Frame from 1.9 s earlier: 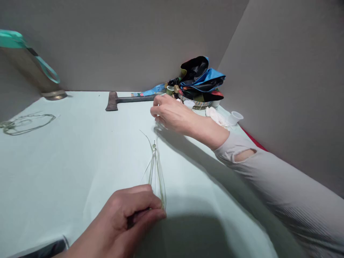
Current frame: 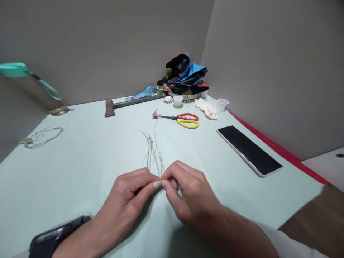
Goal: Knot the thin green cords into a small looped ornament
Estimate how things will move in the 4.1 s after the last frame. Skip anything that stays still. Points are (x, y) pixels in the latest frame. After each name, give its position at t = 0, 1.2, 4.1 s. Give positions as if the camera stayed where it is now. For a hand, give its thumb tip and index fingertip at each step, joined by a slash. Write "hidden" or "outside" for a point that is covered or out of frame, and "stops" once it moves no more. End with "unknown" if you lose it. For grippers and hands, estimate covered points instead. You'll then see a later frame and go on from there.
left hand: (159, 179)/(159, 201) (154, 179)/(152, 201) (133, 165)/(151, 160)
right hand: (163, 186)/(169, 190) (184, 180)/(176, 177) unknown

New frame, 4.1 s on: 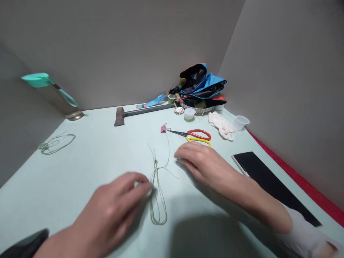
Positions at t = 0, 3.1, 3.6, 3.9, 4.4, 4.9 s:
knotted green cord bundle: (156, 179) (160, 173) stops
left hand: (136, 194)/(155, 190) (143, 169)/(152, 171) (146, 170)/(152, 173) (146, 169)/(153, 171) (142, 174)/(161, 166) (146, 171)/(157, 166)

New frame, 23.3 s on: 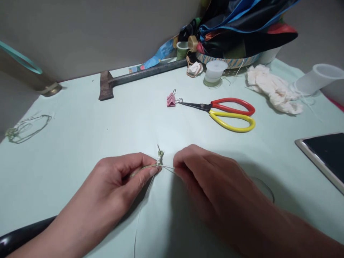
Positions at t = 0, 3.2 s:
left hand: (159, 164)/(158, 183) (144, 180)/(135, 209)
right hand: (187, 164)/(177, 178) (194, 169)/(192, 194)

